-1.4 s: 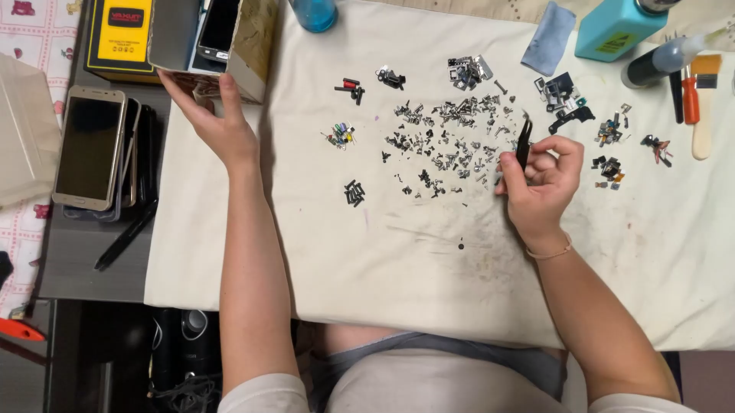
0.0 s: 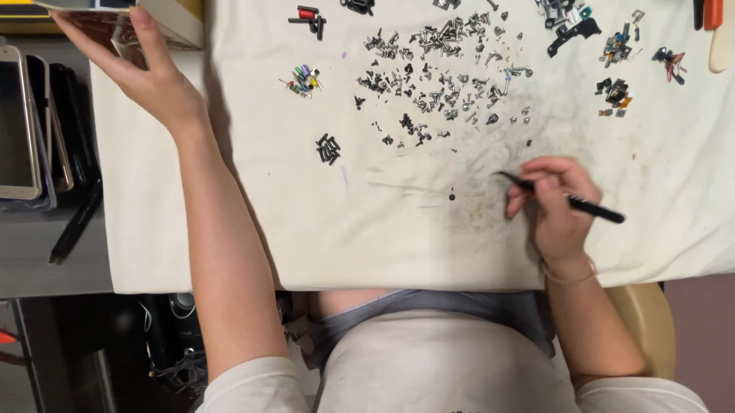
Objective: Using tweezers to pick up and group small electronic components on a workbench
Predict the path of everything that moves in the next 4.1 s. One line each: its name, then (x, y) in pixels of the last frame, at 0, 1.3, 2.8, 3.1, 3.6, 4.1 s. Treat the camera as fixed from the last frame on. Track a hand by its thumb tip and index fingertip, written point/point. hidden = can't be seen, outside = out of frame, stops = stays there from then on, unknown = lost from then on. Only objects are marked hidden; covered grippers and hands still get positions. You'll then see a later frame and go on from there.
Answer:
black curved tweezers: (563, 198) (510, 217) (560, 156) (525, 212) (522, 216) (478, 90)
small round dark component: (493, 118) (493, 118) (493, 132) (464, 191) (450, 197) (450, 197)
left hand: (133, 13)/(54, 15) (142, 14)/(81, 5) (139, 12)/(55, 13) stops
right hand: (539, 174)/(527, 168) (488, 195)/(477, 192) (546, 129)/(534, 121) (508, 191)/(502, 178) (501, 196)/(497, 185) (448, 79)/(445, 76)

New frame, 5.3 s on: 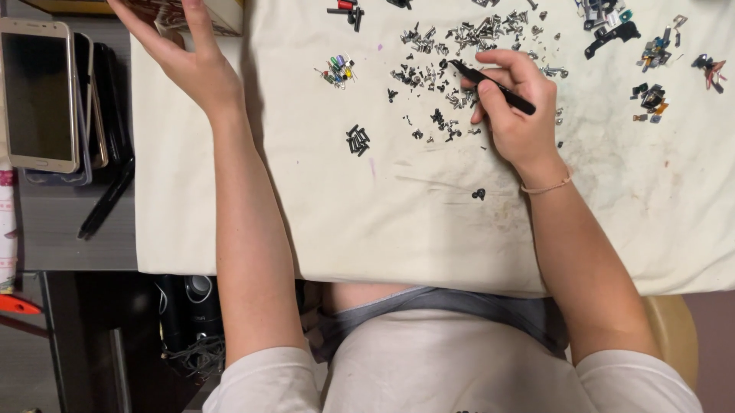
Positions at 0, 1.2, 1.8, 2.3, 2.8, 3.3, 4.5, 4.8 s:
black curved tweezers: (493, 87) (529, 161) (498, 123) (485, 128) (535, 141) (512, 159) (503, 104) (543, 118)
small rounded black component: (443, 64) (485, 196) (483, 198) (483, 198) (483, 198) hidden hidden hidden
tiny black component: hidden hidden (437, 122) (438, 120) (486, 184) (482, 193) hidden hidden
tiny black component: hidden hidden hidden hidden hidden hidden (447, 97) (480, 147)
right hand: (487, 82)/(480, 63) (522, 165)/(521, 170) (471, 116)/(464, 108) (461, 122)/(453, 119) (516, 156)/(494, 155) (496, 172)/(484, 181) (484, 101)/(478, 94) (523, 125)/(511, 124)

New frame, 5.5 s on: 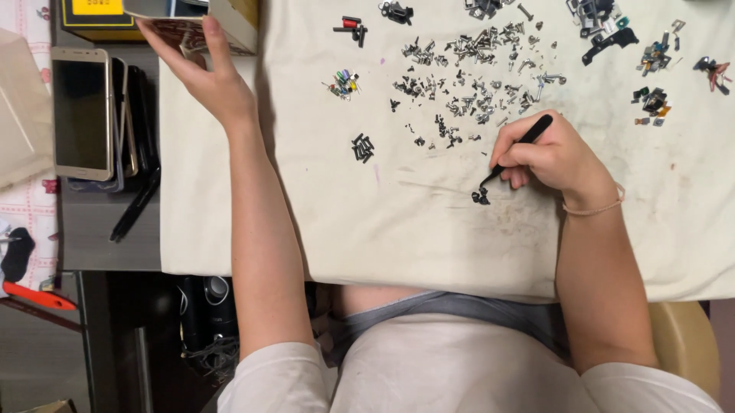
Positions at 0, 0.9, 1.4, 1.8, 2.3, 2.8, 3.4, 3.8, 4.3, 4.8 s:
black curved tweezers: (517, 148) (509, 127) (496, 130) (498, 129) (500, 122) (489, 123) (473, 127) (444, 116) (441, 116) (508, 112)
tiny angular black component: (394, 106) (394, 106) (394, 106) (394, 106) (394, 106) (394, 106) (394, 106) (394, 106) (391, 106) (444, 121)
left hand: (205, 22)/(138, 22) (204, 23)/(137, 24) (202, 24)/(139, 24) (211, 24)/(138, 24) (215, 25)/(140, 26) (213, 27)/(140, 26) (206, 28)/(144, 24) (203, 28)/(162, 14) (205, 30)/(172, 18) (207, 29)/(166, 18)
right hand: (504, 159)/(493, 169) (497, 131)/(479, 123) (487, 131)/(468, 125) (487, 128)/(469, 121) (484, 126)/(473, 108) (472, 121)/(466, 113) (467, 126)/(454, 115) (442, 121)/(433, 105) (439, 120)/(428, 109) (502, 113)/(485, 106)

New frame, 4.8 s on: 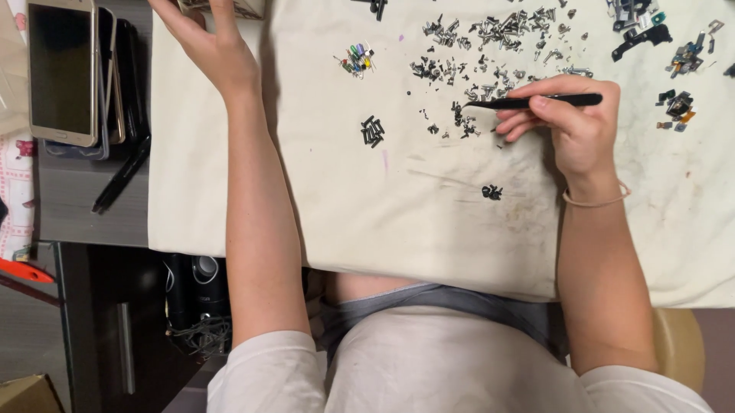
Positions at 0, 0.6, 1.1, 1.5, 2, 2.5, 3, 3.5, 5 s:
black curved tweezers: (534, 102) (563, 149) (546, 152) (526, 125) (496, 132) (536, 139) (536, 157) (637, 60) (640, 66)
tiny angular black component: (463, 107) (501, 188) hidden hidden hidden hidden hidden hidden hidden
tiny black component: (433, 128) (433, 128) (433, 128) (433, 128) (438, 127) (468, 156) (495, 189) hidden hidden
right hand: (528, 102)/(510, 93) (553, 155)/(535, 155) (534, 153)/(519, 158) (515, 118)/(502, 117) (491, 128)/(474, 124) (533, 141)/(513, 138) (531, 159)/(519, 172) (629, 58)/(607, 36) (628, 77)/(644, 37)

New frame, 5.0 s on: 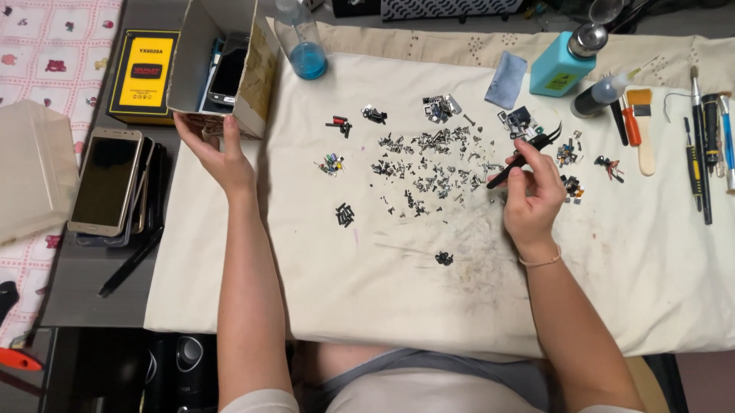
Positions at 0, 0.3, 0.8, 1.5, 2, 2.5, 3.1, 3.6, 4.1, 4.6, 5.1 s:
black curved tweezers: (524, 158) (536, 149) (540, 129) (637, 256) (654, 274) (666, 272) (674, 271) (559, 195) (477, 125) (469, 121) (442, 135)
left hand: (231, 114)/(172, 115) (232, 112)/(173, 112) (231, 112)/(173, 113) (225, 118)/(176, 115) (210, 118)/(170, 114) (222, 114)/(178, 111) (234, 110)/(176, 109) (253, 110)/(173, 108) stops
right hand: (519, 165)/(519, 141) (532, 166)/(519, 144) (540, 145)/(519, 122) (613, 265)/(618, 238) (620, 273)/(635, 255) (637, 272)/(642, 254) (639, 277)/(660, 258) (531, 201)/(552, 186) (471, 127)/(464, 113) (459, 118)/(464, 107) (433, 129)/(429, 120)

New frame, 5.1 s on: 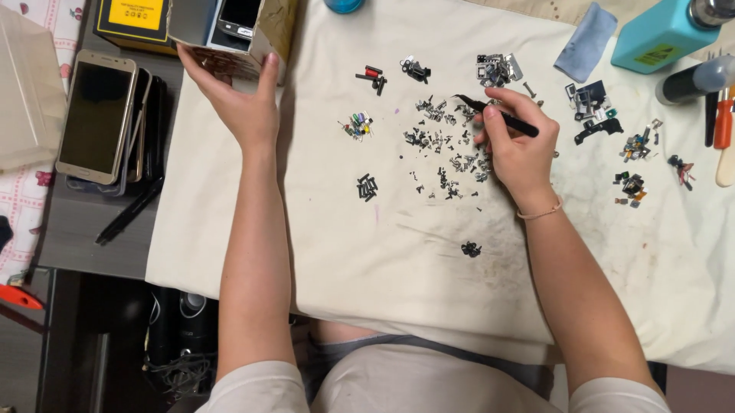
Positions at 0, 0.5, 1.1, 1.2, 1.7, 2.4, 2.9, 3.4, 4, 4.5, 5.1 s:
black curved tweezers: (498, 116) (500, 130) (471, 147) (469, 153) (463, 156) (466, 153) (484, 142) (462, 152) (465, 152) (461, 147) (464, 143)
right hand: (488, 107)/(485, 95) (493, 117)/(495, 101) (454, 142)/(452, 135) (454, 145)/(447, 142) (449, 148)/(442, 141) (454, 144)/(444, 134) (473, 131)/(466, 117) (449, 145)/(449, 129) (450, 144)/(455, 127) (447, 146)/(444, 134) (449, 141)/(442, 138)

